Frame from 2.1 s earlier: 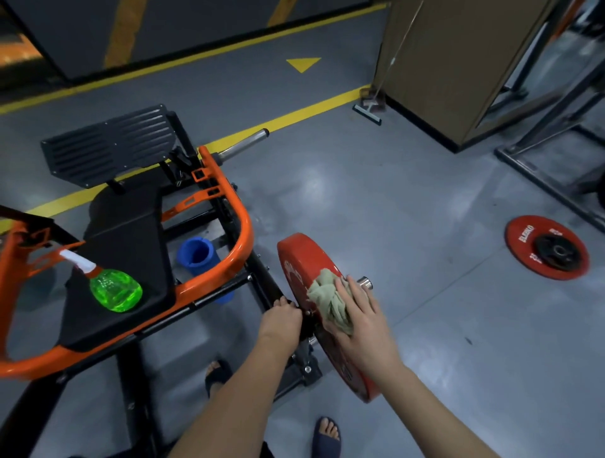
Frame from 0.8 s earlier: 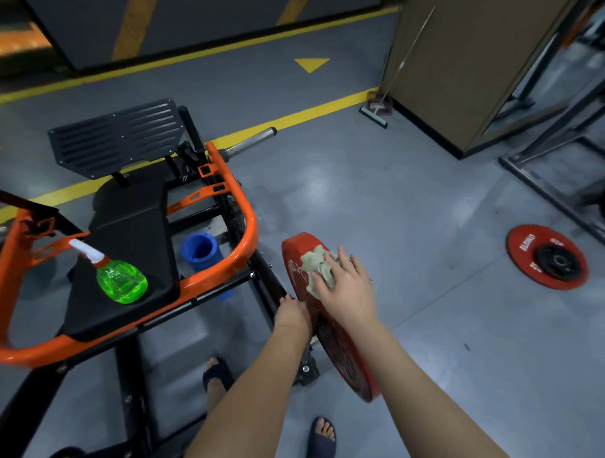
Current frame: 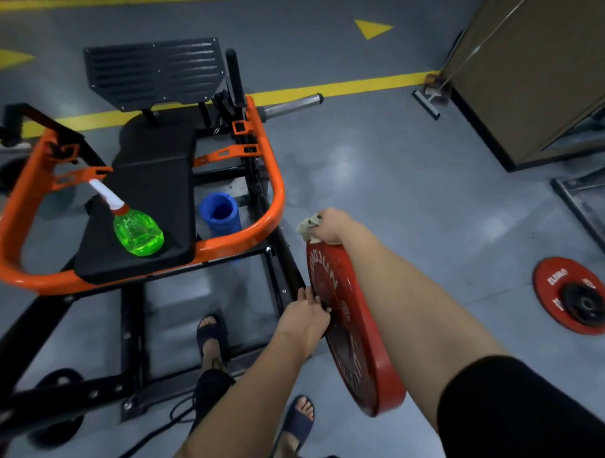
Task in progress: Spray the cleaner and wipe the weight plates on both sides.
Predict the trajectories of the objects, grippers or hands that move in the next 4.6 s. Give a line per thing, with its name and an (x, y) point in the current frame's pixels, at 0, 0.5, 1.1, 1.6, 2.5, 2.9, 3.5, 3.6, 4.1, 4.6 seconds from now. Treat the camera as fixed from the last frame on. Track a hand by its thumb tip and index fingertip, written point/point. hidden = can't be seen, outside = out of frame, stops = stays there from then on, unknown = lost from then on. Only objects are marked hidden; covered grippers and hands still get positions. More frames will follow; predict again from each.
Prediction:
light green cleaning cloth: (310, 228) (361, 313) (321, 237) (377, 329) (322, 234) (344, 267) (345, 262) (331, 240) (369, 315) (347, 271)
left hand: (311, 316)/(319, 292) (306, 328)/(316, 289) (310, 324)/(317, 289) (307, 328)/(316, 302) (314, 318)/(323, 296) (309, 325)/(314, 300) (306, 323)/(313, 297) (308, 329)/(312, 292) (302, 325)/(311, 303) (313, 328)/(317, 302)
right hand: (310, 232)/(318, 227) (359, 338)/(371, 301) (319, 244)/(329, 235) (359, 340)/(369, 331) (315, 227)/(331, 223) (347, 273)/(347, 257) (343, 273)/(350, 251) (331, 246)/(335, 233) (370, 336)/(374, 307) (344, 282)/(349, 264)

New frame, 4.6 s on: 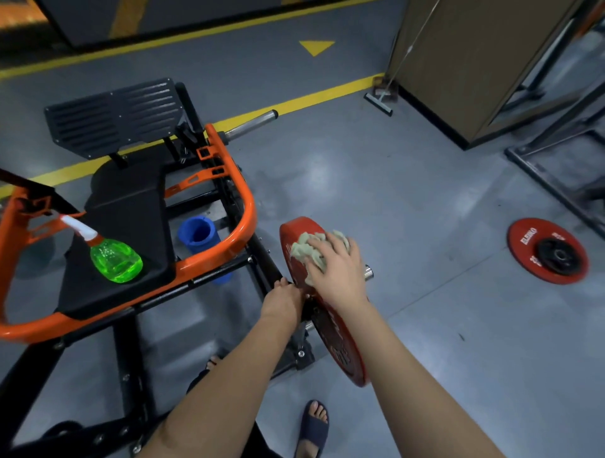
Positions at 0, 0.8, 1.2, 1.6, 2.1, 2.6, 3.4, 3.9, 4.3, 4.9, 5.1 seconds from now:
light green cleaning cloth: (310, 250) (288, 219) (342, 277) (317, 250) (329, 267) (281, 219) (323, 264) (342, 271) (331, 266) (298, 233) (346, 297)
right hand: (308, 260)/(312, 244) (294, 230)/(286, 215) (340, 293)/(340, 276) (314, 260)/(317, 248) (319, 281)/(337, 253) (273, 223)/(293, 218) (316, 281)/(320, 262) (331, 277)/(358, 257) (323, 273)/(339, 256) (295, 228)/(306, 235) (336, 296)/(351, 297)

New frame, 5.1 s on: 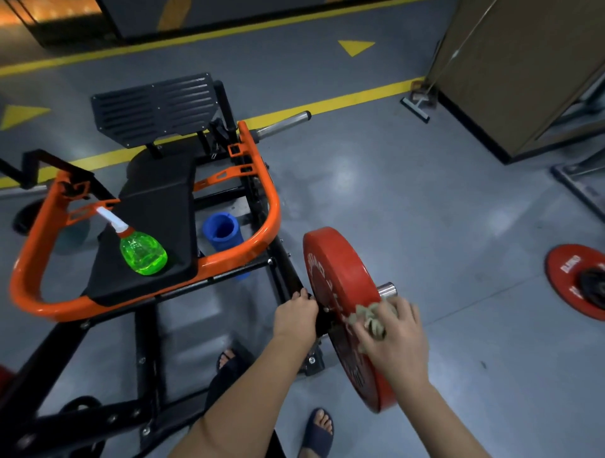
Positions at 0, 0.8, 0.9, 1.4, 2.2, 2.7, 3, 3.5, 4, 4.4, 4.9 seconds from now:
light green cleaning cloth: (370, 321) (357, 335) (350, 302) (340, 277) (326, 244) (348, 291) (345, 267) (374, 333) (335, 253) (338, 279) (306, 233)
left hand: (298, 325)/(306, 298) (300, 326)/(310, 295) (305, 326)/(309, 296) (307, 331)/(310, 294) (308, 313)/(312, 299) (305, 335)/(308, 297) (302, 328)/(307, 293) (299, 327)/(309, 290) (307, 329)/(308, 287) (310, 330)/(312, 291) (314, 333)/(311, 288)
right hand: (359, 319)/(374, 321) (351, 344)/(366, 305) (343, 308)/(358, 277) (319, 260)/(327, 229) (328, 253)/(336, 242) (341, 286)/(345, 286) (344, 261)/(348, 257) (375, 323)/(387, 341) (326, 250)/(344, 244) (330, 287)/(352, 255) (296, 231)/(316, 223)

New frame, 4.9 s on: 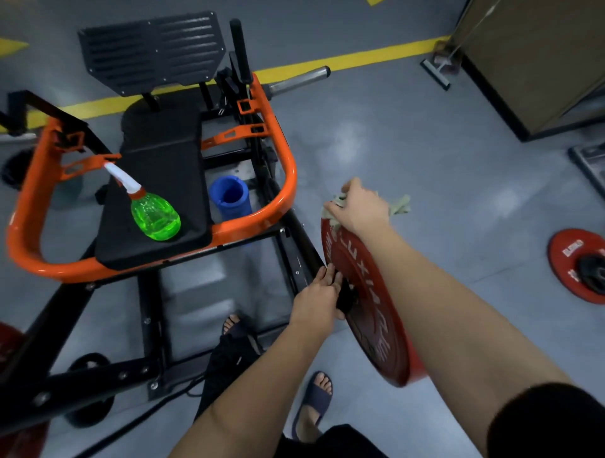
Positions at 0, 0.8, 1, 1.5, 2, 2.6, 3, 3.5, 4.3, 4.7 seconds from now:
light green cleaning cloth: (337, 206) (415, 312) (405, 301) (351, 209) (394, 274) (387, 273) (366, 224) (372, 243) (408, 308) (406, 279)
red weight plate with white lettering: (368, 298) (387, 306) (388, 306) (375, 297) (378, 302) (374, 303) (376, 297) (380, 305) (389, 306) (396, 312)
left hand: (340, 310)/(338, 264) (337, 306)/(338, 264) (340, 306)/(340, 264) (341, 306)/(339, 264) (325, 298)/(338, 263) (327, 302)/(338, 265) (338, 308)/(338, 265) (335, 306)/(337, 265) stops
right hand: (328, 204)/(348, 195) (419, 312)/(439, 326) (416, 293)/(429, 310) (341, 197)/(351, 195) (389, 281)/(396, 261) (386, 276)/(391, 256) (367, 226)/(368, 213) (377, 246)/(381, 229) (410, 337)/(416, 293) (412, 269)/(413, 262)

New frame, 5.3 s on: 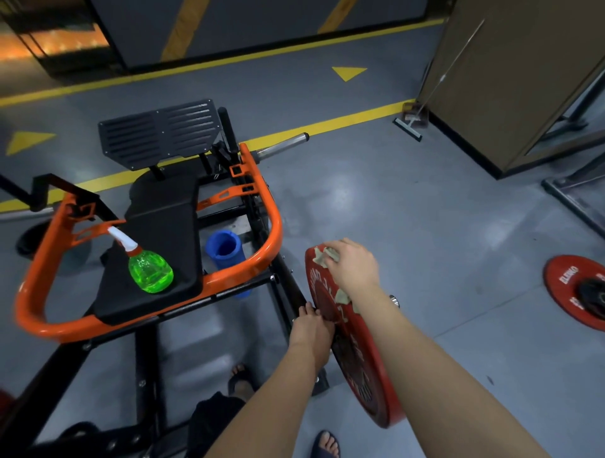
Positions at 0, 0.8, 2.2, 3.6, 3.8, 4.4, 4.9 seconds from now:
light green cleaning cloth: (329, 260) (348, 301) (327, 279) (360, 323) (350, 303) (334, 282) (359, 317)
left hand: (315, 336)/(318, 315) (314, 346)/(314, 305) (320, 340)/(318, 306) (317, 346)/(316, 304) (315, 344)/(317, 302) (315, 337)/(321, 310) (312, 337)/(318, 317)
right hand: (322, 253)/(322, 246) (348, 303)/(346, 266) (324, 262)/(340, 256) (350, 330)/(377, 298) (342, 303)/(369, 282) (328, 271)/(342, 265) (356, 296)/(368, 288)

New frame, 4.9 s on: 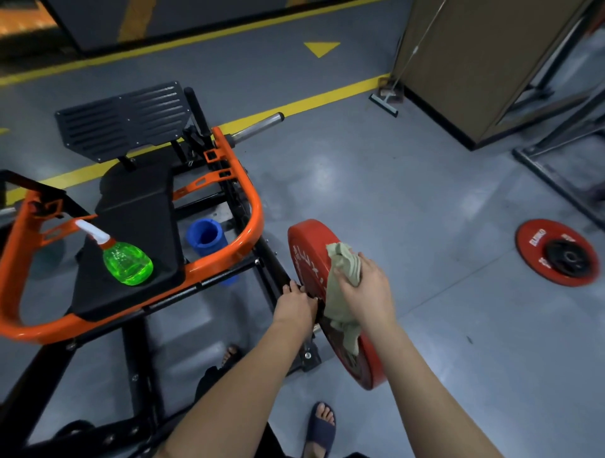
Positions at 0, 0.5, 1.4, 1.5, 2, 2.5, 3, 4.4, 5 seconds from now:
light green cleaning cloth: (341, 288) (332, 272) (355, 320) (346, 304) (314, 268) (201, 211) (150, 231) (318, 284) (256, 288)
green spray bottle: (124, 260) (124, 260) (124, 260) (124, 260) (124, 260) (124, 260) (120, 254) (237, 382) (197, 343)
red weight plate with white lettering: (336, 305) (330, 300) (329, 300) (328, 301) (328, 305) (300, 265) stops
left hand: (297, 312)/(302, 293) (294, 312)/(299, 281) (291, 309)/(299, 278) (292, 315)/(299, 281) (268, 269)/(268, 266) (114, 256)/(115, 252) (114, 248)/(58, 251) (236, 333)/(246, 331) (193, 308)/(197, 303)
right hand: (337, 268)/(349, 260) (324, 278)/(342, 256) (350, 329)/(374, 299) (337, 303)/(365, 280) (311, 270)/(316, 253) (190, 205)/(204, 193) (131, 216)/(149, 213) (320, 254)/(337, 264) (251, 264)/(270, 263)

